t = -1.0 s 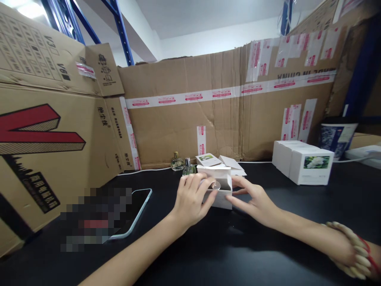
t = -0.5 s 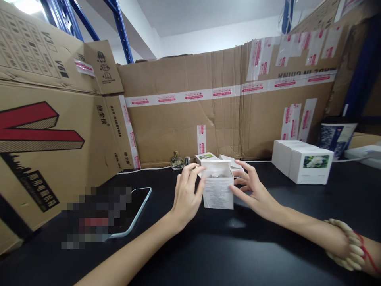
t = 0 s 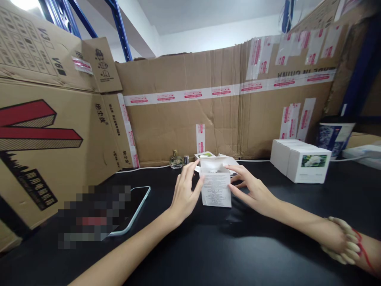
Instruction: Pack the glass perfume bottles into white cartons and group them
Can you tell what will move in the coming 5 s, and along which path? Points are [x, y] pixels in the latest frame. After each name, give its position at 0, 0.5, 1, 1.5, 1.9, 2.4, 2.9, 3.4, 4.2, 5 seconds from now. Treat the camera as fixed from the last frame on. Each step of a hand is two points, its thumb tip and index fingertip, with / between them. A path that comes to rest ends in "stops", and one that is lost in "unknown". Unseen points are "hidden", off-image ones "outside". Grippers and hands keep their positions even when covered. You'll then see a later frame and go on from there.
left hand: [203, 176]/[200, 161] [203, 177]/[200, 165] [205, 182]/[208, 173] [206, 184]/[213, 174] [204, 184]/[212, 175] [206, 187]/[213, 175] [209, 187]/[215, 177] [209, 187]/[215, 175] [212, 191]/[216, 179] [215, 187]/[216, 179]
right hand: [231, 186]/[224, 168] [234, 185]/[224, 173] [235, 181]/[231, 167] [233, 185]/[227, 166] [230, 186]/[226, 163] [229, 187]/[223, 164] [229, 188]/[228, 162] [229, 189]/[222, 170] [236, 178]/[227, 173] [235, 180]/[226, 176]

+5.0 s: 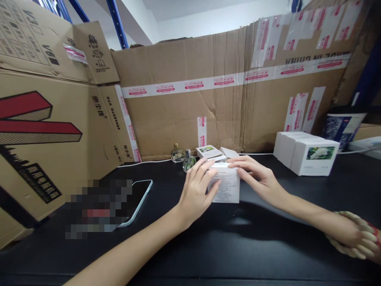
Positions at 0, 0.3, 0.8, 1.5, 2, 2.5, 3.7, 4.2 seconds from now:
white perfume carton: [225, 184] [224, 184] [226, 185] [250, 186] [263, 176] [301, 169] [321, 167] [320, 168]
left hand: [218, 180]/[219, 172] [217, 179]/[219, 167] [221, 189]/[211, 160] [221, 198]/[226, 192] [221, 199]/[226, 194] [220, 198]/[225, 194] [222, 202]/[228, 199] [222, 201]/[228, 199]
right hand: [239, 172]/[229, 169] [235, 174]/[228, 171] [230, 198]/[226, 165] [245, 173]/[248, 168] [250, 158]/[256, 160] [281, 160]/[276, 157] [286, 143]/[293, 150] [285, 144]/[290, 130]

